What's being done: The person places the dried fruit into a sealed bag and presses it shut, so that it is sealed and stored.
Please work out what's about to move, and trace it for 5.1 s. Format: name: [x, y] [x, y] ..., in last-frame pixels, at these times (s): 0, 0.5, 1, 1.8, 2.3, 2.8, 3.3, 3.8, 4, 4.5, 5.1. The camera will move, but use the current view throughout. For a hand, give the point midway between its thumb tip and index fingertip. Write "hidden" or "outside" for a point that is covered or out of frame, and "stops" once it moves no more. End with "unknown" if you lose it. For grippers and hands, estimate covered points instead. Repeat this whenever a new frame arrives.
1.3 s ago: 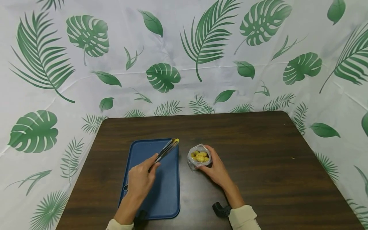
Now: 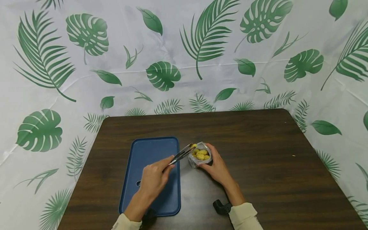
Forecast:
metal tongs: [170, 163] [171, 162] [160, 159] [146, 157] [139, 157] [133, 158] [127, 159] [119, 162] [117, 162] [114, 165] [113, 168]
left hand: [176, 161] [177, 161] [167, 157] [151, 152] [145, 153] [139, 153] [132, 154] [124, 156] [122, 156] [118, 157] [117, 161]

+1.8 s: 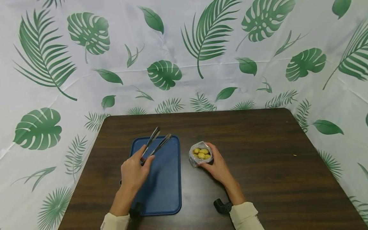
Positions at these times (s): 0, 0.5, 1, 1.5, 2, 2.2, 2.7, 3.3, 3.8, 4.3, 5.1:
metal tongs: [147, 156] [140, 156] [134, 157] [128, 158] [120, 161] [118, 161] [115, 164] [114, 167] [114, 168] stops
left hand: [152, 151] [146, 152] [140, 152] [133, 153] [125, 155] [123, 155] [119, 156] [118, 160] [118, 162] [129, 151] [192, 164]

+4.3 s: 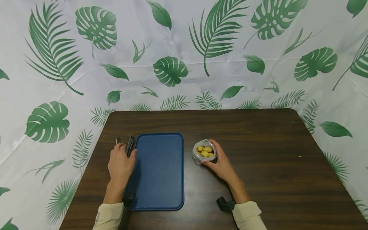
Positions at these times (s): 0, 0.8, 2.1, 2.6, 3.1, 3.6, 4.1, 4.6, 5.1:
clear zip bag of dried fruit: [204, 152] [203, 157] [198, 154] [201, 152] [197, 146] [203, 149] [200, 151] [202, 152] [202, 147]
left hand: [134, 147] [196, 161] [187, 144] [190, 136] [187, 126] [195, 130] [191, 131] [185, 146] [192, 156]
right hand: [208, 150] [206, 159] [216, 148] [207, 158] [207, 162] [211, 162] [215, 147] [217, 144] [219, 138]

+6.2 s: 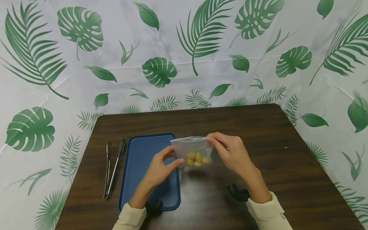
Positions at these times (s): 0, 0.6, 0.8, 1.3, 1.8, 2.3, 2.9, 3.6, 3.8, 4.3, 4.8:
clear zip bag of dried fruit: [194, 153] [196, 162] [197, 165] [197, 169] [196, 171] [196, 172] [196, 172] [195, 173] [195, 173] [195, 173] hidden
left hand: [184, 155] [187, 153] [189, 155] [192, 160] [195, 161] [198, 161] [196, 164] [189, 164] [186, 163] [183, 164] unknown
right hand: [209, 141] [212, 152] [212, 156] [210, 160] [204, 162] [200, 162] [200, 164] [209, 165] [210, 164] [212, 165] unknown

